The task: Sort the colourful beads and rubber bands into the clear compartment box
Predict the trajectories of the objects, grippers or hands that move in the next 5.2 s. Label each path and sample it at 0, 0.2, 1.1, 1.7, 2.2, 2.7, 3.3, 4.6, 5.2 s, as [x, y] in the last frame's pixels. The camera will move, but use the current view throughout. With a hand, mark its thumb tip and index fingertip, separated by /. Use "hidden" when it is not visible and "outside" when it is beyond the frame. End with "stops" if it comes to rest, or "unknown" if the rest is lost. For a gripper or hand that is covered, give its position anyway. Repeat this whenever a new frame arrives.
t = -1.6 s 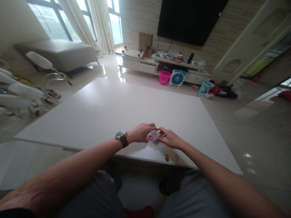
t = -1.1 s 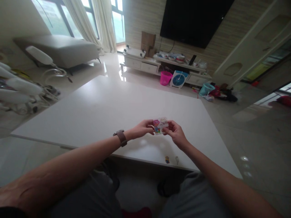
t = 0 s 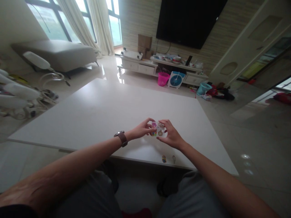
clear plastic box of colourful beads: [157, 130] [156, 129] [153, 131] [157, 132] [151, 142] [153, 142] stops
clear plastic lid: [158, 128] [157, 128] [154, 129] [158, 130] [151, 140] [153, 140] [154, 139] [156, 132] [159, 131]
left hand: [157, 130]/[155, 123] [155, 127]/[153, 123] [154, 127]/[153, 127] [154, 139]/[157, 125] [149, 147]/[152, 137] [151, 148]/[152, 138] [151, 148]/[152, 138] [153, 130]/[154, 131] [156, 133]/[155, 126]
right hand: [158, 137]/[157, 122] [157, 137]/[155, 122] [156, 140]/[154, 123] [160, 140]/[157, 124] [158, 143]/[153, 131] [157, 149]/[151, 133] [157, 148]/[152, 133] [158, 135]/[155, 128] [159, 137]/[157, 123]

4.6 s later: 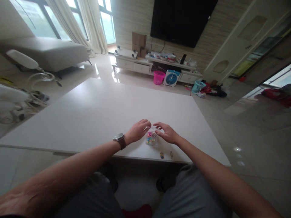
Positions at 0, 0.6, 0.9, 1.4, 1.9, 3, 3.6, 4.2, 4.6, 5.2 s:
clear plastic box of colourful beads: [151, 139] [151, 139] [152, 139] [154, 137] [157, 140] [161, 135] stops
clear plastic lid: [153, 130] [156, 129] [171, 129] [174, 133] [173, 133] hidden hidden hidden hidden hidden
small pink bead: hidden hidden hidden hidden hidden hidden hidden [156, 132] [153, 131] [144, 134]
left hand: [150, 128]/[151, 128] [153, 131]/[152, 124] [146, 138]/[151, 127] [148, 141]/[155, 131] [152, 143]/[156, 133] [144, 139]/[152, 137] [144, 139]/[148, 139] [156, 136]/[156, 132] [154, 134]/[153, 133] [144, 135]/[145, 137]
right hand: [155, 133]/[152, 126] [156, 135]/[154, 121] [170, 135]/[169, 123] [175, 140]/[171, 130] [173, 141]/[169, 130] [163, 136]/[162, 136] [163, 136]/[163, 137] [157, 133]/[157, 135] [156, 133]/[155, 134] [162, 137]/[161, 137]

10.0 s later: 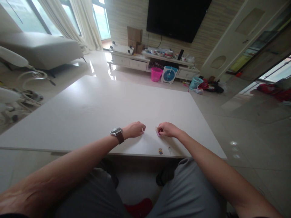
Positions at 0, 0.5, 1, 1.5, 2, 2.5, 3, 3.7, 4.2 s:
small pink bead: hidden hidden hidden hidden [159, 129] [154, 140] [151, 140] [150, 141] [148, 141]
left hand: [143, 132]/[144, 133] [143, 132]/[144, 133] [143, 132]/[144, 133] [143, 132]/[144, 133] [143, 133]/[143, 134] [144, 137]/[146, 137] [144, 137]/[145, 139] [148, 141]/[151, 140] [148, 141]/[148, 144]
right hand: [161, 134]/[160, 135] [160, 133]/[159, 134] [160, 133]/[160, 133] [161, 133]/[160, 133] [161, 131]/[160, 131] [155, 141]/[156, 141] [151, 140]/[153, 139] [158, 128]/[158, 129] [160, 133]/[159, 133]

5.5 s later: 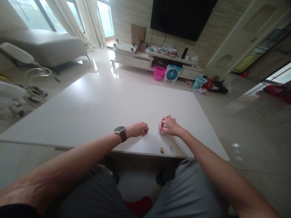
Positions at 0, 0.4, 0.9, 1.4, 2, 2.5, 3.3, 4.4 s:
left hand: [144, 133]/[145, 135] [148, 138]/[148, 140] [148, 138]/[150, 139] [151, 139]/[155, 140] [148, 138]/[150, 141] [142, 129]/[143, 132] stops
right hand: [162, 129]/[162, 129] [156, 138]/[157, 139] [156, 134]/[154, 134] [158, 131]/[156, 130] [158, 131]/[155, 130] [161, 126]/[159, 125] [161, 127]/[160, 126] [160, 132]/[160, 132]

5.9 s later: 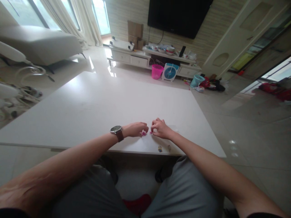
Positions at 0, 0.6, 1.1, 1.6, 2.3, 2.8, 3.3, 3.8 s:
right hand: [152, 133]/[153, 133] [147, 134]/[147, 134] [157, 124]/[155, 125] [162, 128]/[160, 128] [162, 129]/[161, 131] stops

